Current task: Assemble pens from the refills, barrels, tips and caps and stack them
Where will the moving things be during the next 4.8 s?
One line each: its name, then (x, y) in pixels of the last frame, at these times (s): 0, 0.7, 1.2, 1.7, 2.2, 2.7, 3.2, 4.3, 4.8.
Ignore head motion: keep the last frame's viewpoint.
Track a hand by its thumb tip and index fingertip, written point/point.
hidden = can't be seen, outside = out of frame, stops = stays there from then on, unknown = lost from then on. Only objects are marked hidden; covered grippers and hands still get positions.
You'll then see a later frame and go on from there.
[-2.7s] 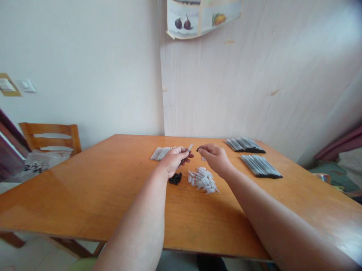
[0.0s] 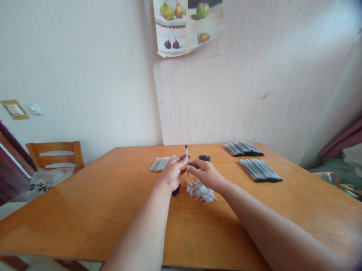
black pen end plug: (187, 147) (181, 152) (179, 153) hidden hidden hidden hidden hidden hidden
left hand: (188, 159)/(189, 158) (185, 156)/(182, 150) (179, 151)/(178, 152) (177, 152)/(177, 154) stops
right hand: (188, 167)/(190, 172) (188, 172)/(191, 178) (188, 172)/(191, 177) (186, 173)/(190, 179) (186, 173)/(189, 179) (186, 173)/(188, 180) (186, 171)/(188, 175) (185, 169)/(189, 173) (186, 169)/(189, 173)

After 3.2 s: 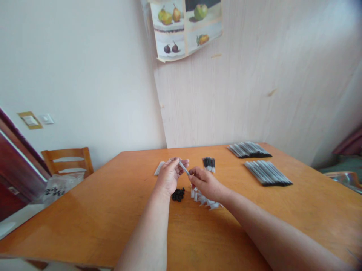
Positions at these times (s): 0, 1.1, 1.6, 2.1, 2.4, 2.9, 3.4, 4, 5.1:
translucent pen barrel: (187, 172) (187, 170) (188, 171) (189, 171) (189, 172) (191, 172) (191, 166) (184, 165) (182, 163)
black pen end plug: hidden hidden hidden hidden hidden hidden (183, 155) (172, 155) (169, 156)
left hand: (180, 160)/(179, 161) (179, 160)/(180, 159) (179, 160)/(180, 159) (180, 161)/(181, 159) (180, 161)/(181, 159) (180, 161)/(182, 159) (187, 162)/(191, 161) (183, 159)/(183, 161) (181, 159)/(181, 161)
right hand: (189, 177)/(191, 181) (189, 175)/(193, 178) (189, 175)/(193, 178) (189, 176)/(193, 179) (192, 175)/(192, 181) (193, 174)/(192, 181) (195, 170)/(194, 176) (213, 178)/(213, 179) (205, 174)/(207, 174)

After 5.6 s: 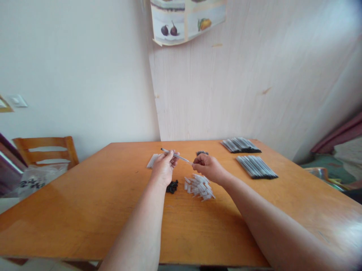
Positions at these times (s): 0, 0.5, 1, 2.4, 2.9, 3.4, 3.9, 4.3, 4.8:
translucent pen barrel: (176, 156) (178, 156) (178, 157) (184, 156) (195, 162) (239, 154) (269, 157) (271, 165) (269, 165)
black pen end plug: (162, 149) (164, 149) (164, 151) (185, 147) hidden hidden hidden hidden hidden
left hand: (174, 151)/(174, 153) (176, 152)/(175, 153) (178, 152)/(177, 155) (188, 158)/(189, 156) (190, 164)/(193, 161) (193, 163)/(190, 154) (190, 162)/(187, 155) stops
right hand: (193, 166)/(195, 167) (192, 165)/(193, 165) (193, 164)/(192, 165) (198, 153)/(197, 158) (201, 162)/(206, 168) (250, 161)/(251, 167) (281, 164)/(280, 170) (281, 169)/(279, 172) (277, 172)/(276, 175)

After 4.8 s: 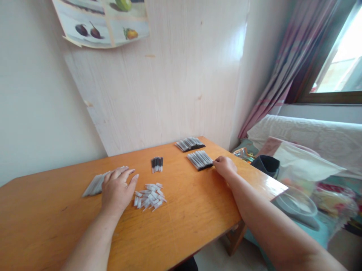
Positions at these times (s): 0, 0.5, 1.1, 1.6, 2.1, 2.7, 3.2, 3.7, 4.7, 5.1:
left hand: (137, 176)/(134, 171) (136, 176)/(133, 171) (133, 175)/(131, 170) (116, 172)/(115, 169) (76, 176)/(77, 174) (73, 189)/(75, 186) (82, 189)/(87, 184) (97, 190)/(101, 184) (109, 189)/(112, 184) (100, 190)/(105, 183)
right hand: (215, 162)/(215, 164) (217, 162)/(216, 165) (217, 161)/(215, 164) (210, 161)/(208, 158) (190, 164)/(189, 162) (141, 179)/(136, 179) (120, 183)/(118, 179) (124, 183)/(124, 180) (126, 184)/(125, 180) (136, 174)/(134, 174)

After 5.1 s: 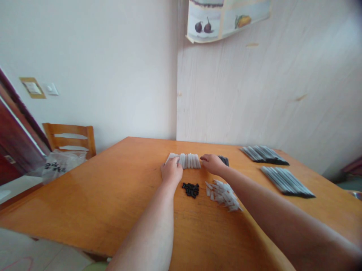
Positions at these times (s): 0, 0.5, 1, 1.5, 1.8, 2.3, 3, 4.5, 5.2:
translucent pen barrel: (199, 161) (199, 161) (203, 160) (204, 166) (198, 163) stops
black ink refill: hidden hidden hidden hidden hidden (229, 163) (231, 164) (225, 154) (223, 154)
left hand: (178, 164)/(180, 160) (176, 163)/(178, 158) (179, 162)/(181, 158) (203, 167)/(204, 161) (199, 166)/(198, 168) (198, 166)/(198, 166) stops
right hand: (203, 162)/(200, 162) (201, 164)/(204, 166) (206, 165)/(210, 167) (210, 164)/(209, 165) (234, 159)/(232, 161) (228, 170)/(232, 173) (232, 171)/(236, 176) (243, 148)/(244, 154) (241, 149)/(244, 154)

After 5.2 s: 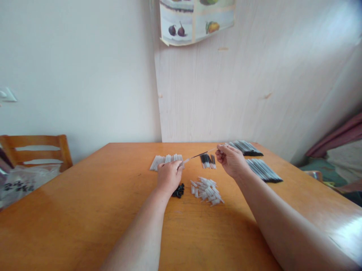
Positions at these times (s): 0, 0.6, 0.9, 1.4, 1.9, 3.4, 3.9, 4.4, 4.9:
translucent pen barrel: (182, 164) (183, 167) (184, 169) (192, 171) (187, 179) (178, 165) (179, 165) (189, 170) (191, 172)
black ink refill: (204, 153) (201, 156) (199, 158) (198, 164) hidden hidden hidden hidden hidden
left hand: (182, 167)/(183, 165) (186, 168)/(187, 167) (188, 171)/(189, 168) (197, 171)/(197, 176) (196, 171)/(196, 174) (183, 162)/(183, 163) (184, 162)/(185, 163) (194, 171)/(194, 173) (195, 174)/(195, 176)
right hand: (218, 146)/(221, 151) (217, 147)/(220, 152) (215, 148)/(217, 153) (203, 157)/(205, 162) (199, 161)/(197, 164) (189, 185)/(186, 186) (195, 170)/(190, 170) (202, 162)/(203, 158) (203, 165)/(202, 160)

